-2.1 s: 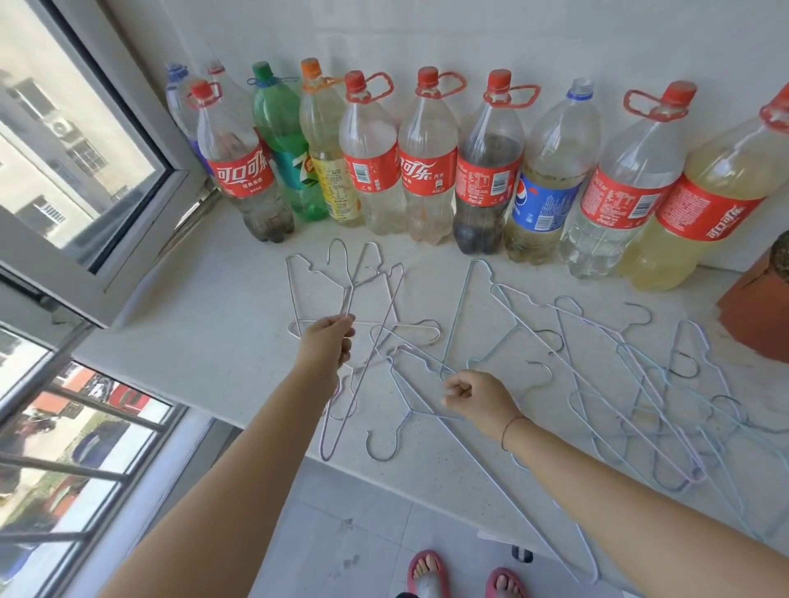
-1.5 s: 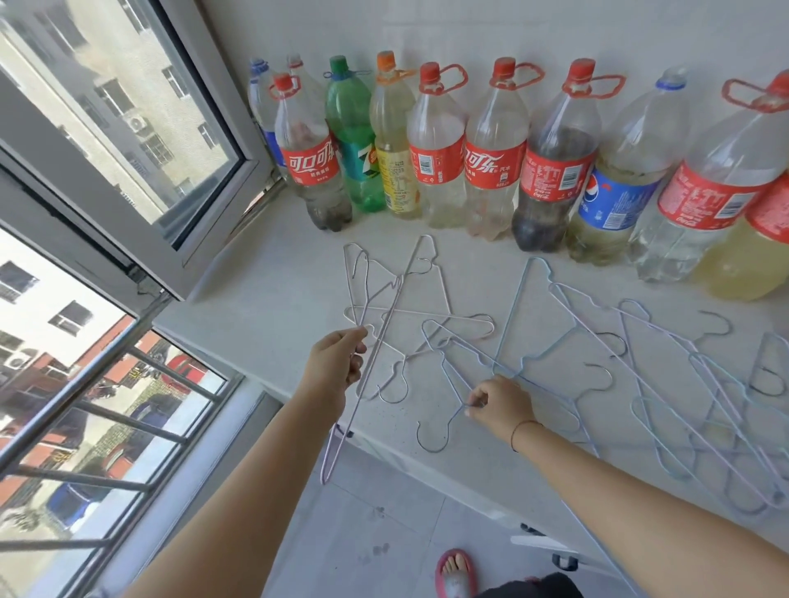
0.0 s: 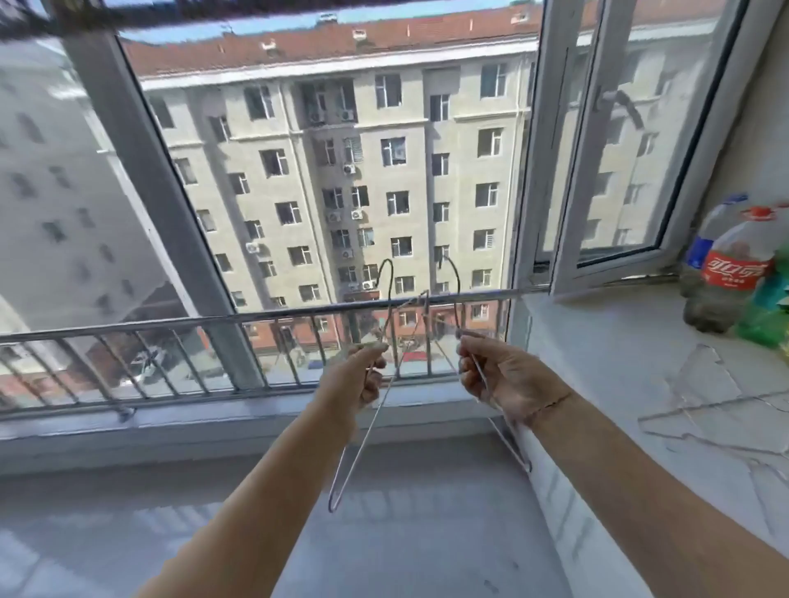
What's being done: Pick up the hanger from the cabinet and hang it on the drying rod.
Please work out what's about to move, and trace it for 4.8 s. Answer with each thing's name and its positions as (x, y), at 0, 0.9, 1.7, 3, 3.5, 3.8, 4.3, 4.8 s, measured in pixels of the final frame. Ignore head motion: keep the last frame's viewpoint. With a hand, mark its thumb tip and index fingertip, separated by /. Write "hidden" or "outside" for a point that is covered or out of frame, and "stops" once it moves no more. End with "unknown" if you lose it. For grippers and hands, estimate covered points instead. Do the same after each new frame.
pink wire hanger: (376, 388) outside outside outside outside outside outside outside
pale lavender wire hanger: (471, 376) outside outside outside outside outside outside outside
left hand: (387, 348)/(386, 349) outside outside outside outside outside outside outside
right hand: (461, 345)/(456, 337) outside outside outside outside outside outside outside

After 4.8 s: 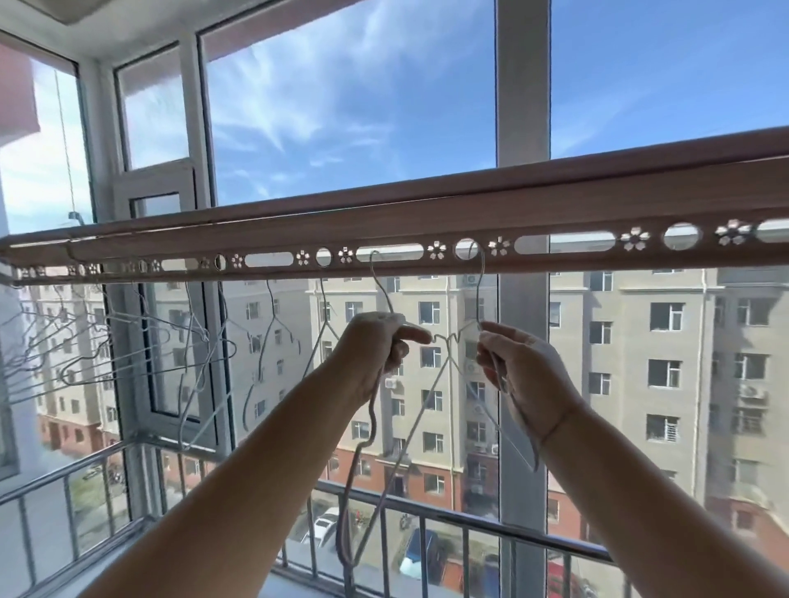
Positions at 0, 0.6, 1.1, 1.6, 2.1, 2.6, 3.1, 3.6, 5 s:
pink wire hanger: (388, 407) (382, 393) (380, 392) (380, 392) hidden hidden hidden hidden hidden
pale lavender wire hanger: (485, 376) (477, 389) (470, 383) (468, 380) hidden hidden hidden hidden hidden
left hand: (397, 320)/(415, 323) (392, 321)/(406, 335) (370, 407)/(388, 422) (643, 577)/(600, 505) outside unknown
right hand: (479, 337)/(471, 324) (473, 352)/(466, 345) (497, 408)/(497, 402) (720, 512)/(764, 472) unknown

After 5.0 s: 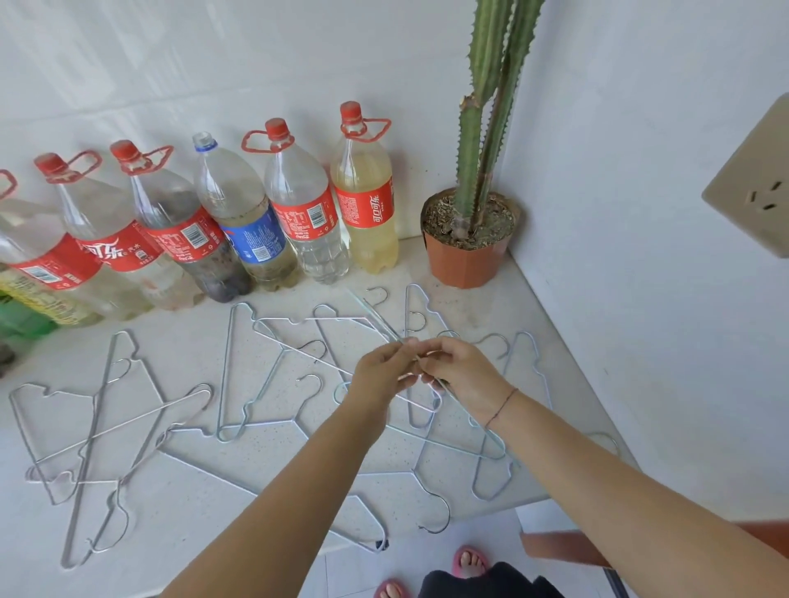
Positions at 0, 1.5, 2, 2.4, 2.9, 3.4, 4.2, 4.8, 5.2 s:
teal wire hanger: (419, 364) (361, 408) (332, 410) (328, 399) (271, 377) (240, 417) outside hidden hidden
light blue wire hanger: (438, 413) (438, 413) (420, 411) (381, 373) (369, 345) (271, 371) outside hidden hidden
left hand: (418, 343)/(428, 350) (343, 351)/(357, 349) (326, 361)/(339, 359) (326, 346)/(338, 345) (295, 320)/(299, 317) (253, 350)/(240, 332) outside unknown
right hand: (420, 364)/(415, 355) (513, 421)/(508, 416) (460, 392)/(458, 394) (434, 355)/(431, 351) (396, 295)/(386, 294) (299, 307)/(297, 284) outside unknown

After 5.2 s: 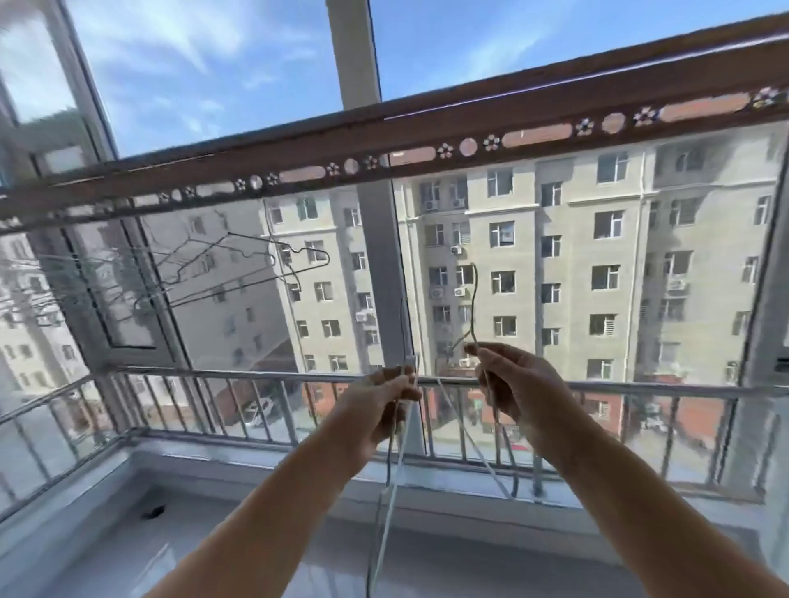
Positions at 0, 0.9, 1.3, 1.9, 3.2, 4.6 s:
teal wire hanger: (394, 444) (339, 300) (327, 266) (320, 279) (312, 272) hidden
light blue wire hanger: (481, 407) (381, 279) (378, 253) (372, 268) (352, 258) hidden
left hand: (407, 383)/(417, 377) (334, 251)/(343, 249) (323, 220)/(330, 218) (318, 233)/(325, 235) (395, 348)/(405, 355) outside
right hand: (477, 356)/(462, 351) (365, 246)/(357, 242) (364, 219)/(355, 215) (359, 236)/(352, 234) (450, 325)/(446, 320) unknown

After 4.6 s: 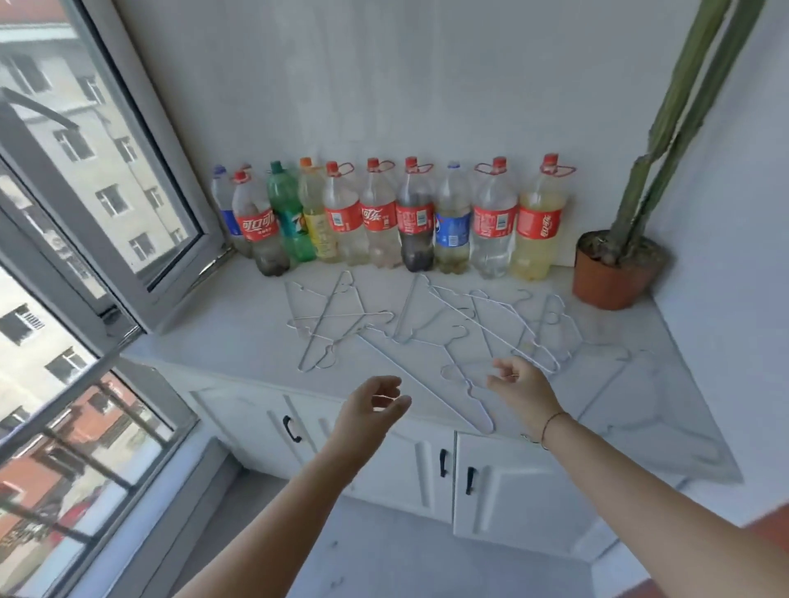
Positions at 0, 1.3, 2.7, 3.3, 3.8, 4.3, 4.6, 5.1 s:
pale pink wire hanger: (499, 321) (499, 322) (489, 280) (418, 288) (347, 362) outside outside hidden
pale teal wire hanger: (423, 308) (423, 308) (411, 300) (398, 296) (337, 357) outside hidden hidden
left hand: (406, 396)/(403, 380) (465, 322)/(462, 318) (390, 280)/(397, 281) (373, 274)/(370, 259) (338, 336)/(319, 335) outside unknown
right hand: (485, 379)/(489, 367) (518, 313)/(517, 315) (485, 270)/(480, 272) (399, 251)/(395, 255) (312, 314)/(306, 312) outside unknown

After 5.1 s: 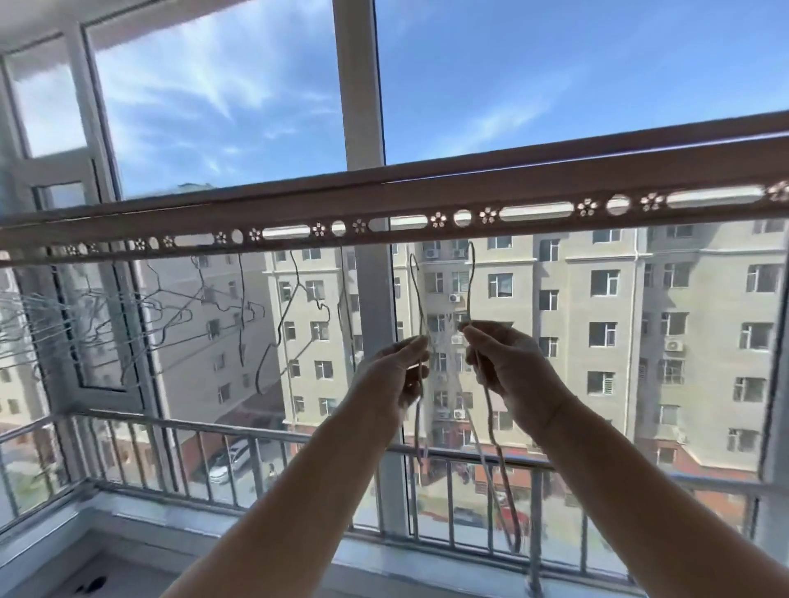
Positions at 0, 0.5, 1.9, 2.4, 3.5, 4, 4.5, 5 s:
pale pink wire hanger: (483, 413) (481, 347) (480, 329) (480, 329) hidden hidden hidden hidden
pale teal wire hanger: (422, 382) (412, 328) (424, 345) hidden hidden hidden hidden hidden
left hand: (431, 346)/(429, 348) (420, 290)/(420, 288) (570, 587)/(538, 522) outside outside outside outside outside
right hand: (464, 330)/(457, 326) (467, 282)/(460, 279) (594, 526)/(617, 485) outside outside outside outside outside

